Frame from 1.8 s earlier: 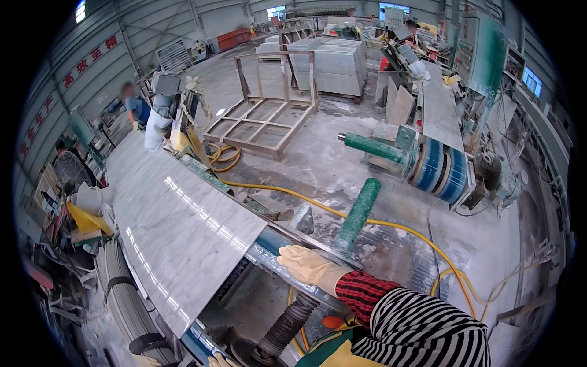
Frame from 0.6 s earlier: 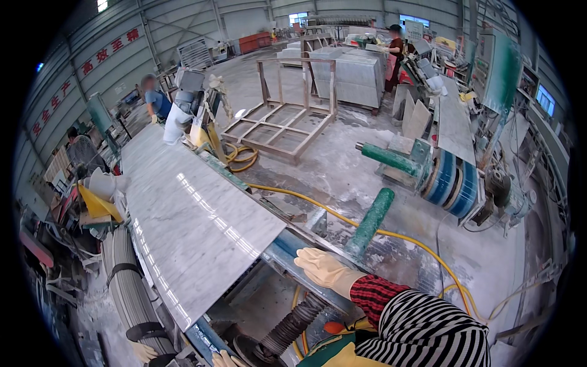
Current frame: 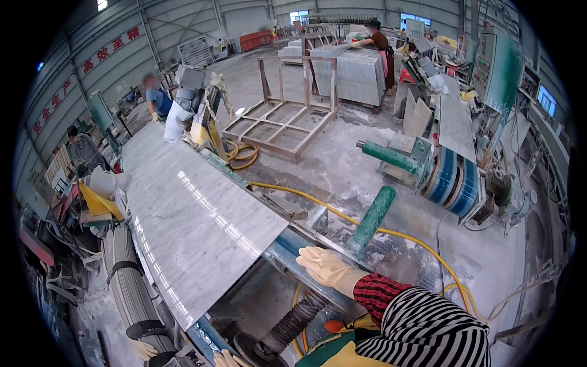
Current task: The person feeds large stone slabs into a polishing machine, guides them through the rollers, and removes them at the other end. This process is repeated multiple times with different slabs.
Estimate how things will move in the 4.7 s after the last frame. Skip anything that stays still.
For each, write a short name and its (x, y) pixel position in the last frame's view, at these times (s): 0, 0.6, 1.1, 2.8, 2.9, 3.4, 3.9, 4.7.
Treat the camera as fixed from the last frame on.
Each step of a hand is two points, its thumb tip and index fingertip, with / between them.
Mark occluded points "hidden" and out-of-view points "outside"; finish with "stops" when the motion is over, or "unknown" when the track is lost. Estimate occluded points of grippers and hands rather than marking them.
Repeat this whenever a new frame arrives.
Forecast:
white-grey marble slab: (217, 253) (217, 253) (217, 253) (224, 267) (225, 270) (282, 329) (314, 310) (447, 189)
left hand: (232, 357)/(224, 351) (235, 358)/(226, 351) (235, 360)/(225, 354) outside outside (265, 319)/(256, 305) (251, 322)/(242, 324) (386, 197)/(384, 208)
right hand: (310, 267)/(301, 260) (312, 269)/(304, 262) (313, 271)/(305, 262) (246, 273)/(247, 275) (249, 275)/(250, 277) (339, 336)/(334, 337) (337, 356)/(323, 343) (450, 202)/(449, 194)

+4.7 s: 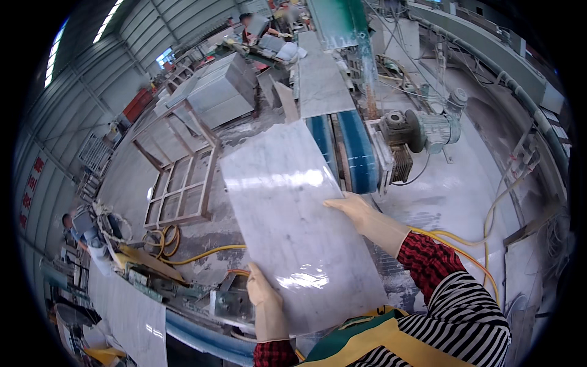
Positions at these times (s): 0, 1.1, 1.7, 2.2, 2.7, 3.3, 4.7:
white-grey marble slab: (298, 228) (330, 153) (330, 144) (330, 144) (332, 145) (336, 149) (338, 153)
left hand: (248, 262)/(262, 264) (304, 181)/(310, 189) (304, 178)/(311, 188) (302, 171)/(308, 183) (307, 175)/(306, 189) (306, 185)/(307, 198) (314, 180)/(319, 186)
right hand: (331, 214)/(328, 201) (372, 170)/(372, 177) (368, 171)/(376, 179) (366, 169)/(377, 179) (375, 181)/(380, 189) (373, 190)/(376, 207) (304, 202)/(303, 189)

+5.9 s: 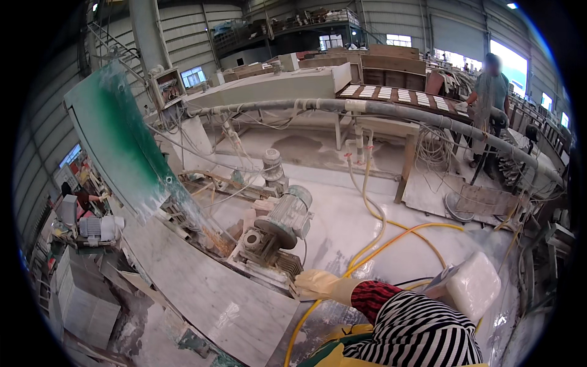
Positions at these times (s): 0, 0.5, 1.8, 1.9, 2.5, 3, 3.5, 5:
white-grey marble slab: (242, 320) (238, 316) hidden hidden hidden hidden (227, 277) (225, 287)
left hand: outside (283, 337)/(268, 325) (223, 301)/(219, 295) (221, 300)/(219, 294) (219, 297)/(215, 292) (219, 294)/(211, 287) (218, 293)/(209, 285) (213, 286)/(203, 278)
right hand: (303, 291)/(299, 286) (360, 324)/(360, 322) (392, 343)/(392, 344) (390, 343)/(391, 345) (386, 329)/(387, 330) stops

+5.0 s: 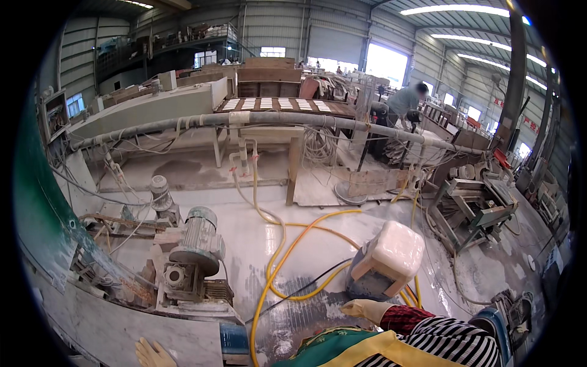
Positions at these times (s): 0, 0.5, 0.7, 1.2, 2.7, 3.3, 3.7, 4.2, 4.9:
white-grey marble slab: (167, 341) (163, 341) (157, 333) hidden hidden hidden hidden hidden hidden
left hand: (155, 345)/(141, 340) (150, 342)/(137, 338) (146, 341)/(135, 337) (302, 322)/(302, 317) (432, 303)/(423, 307) (473, 302)/(473, 306) (493, 341)/(497, 344) (488, 347)/(494, 350) (488, 347)/(493, 350)
right hand: (340, 312)/(339, 311) (340, 317)/(338, 314) (342, 323)/(341, 320) (361, 334)/(360, 333) outside outside outside outside outside

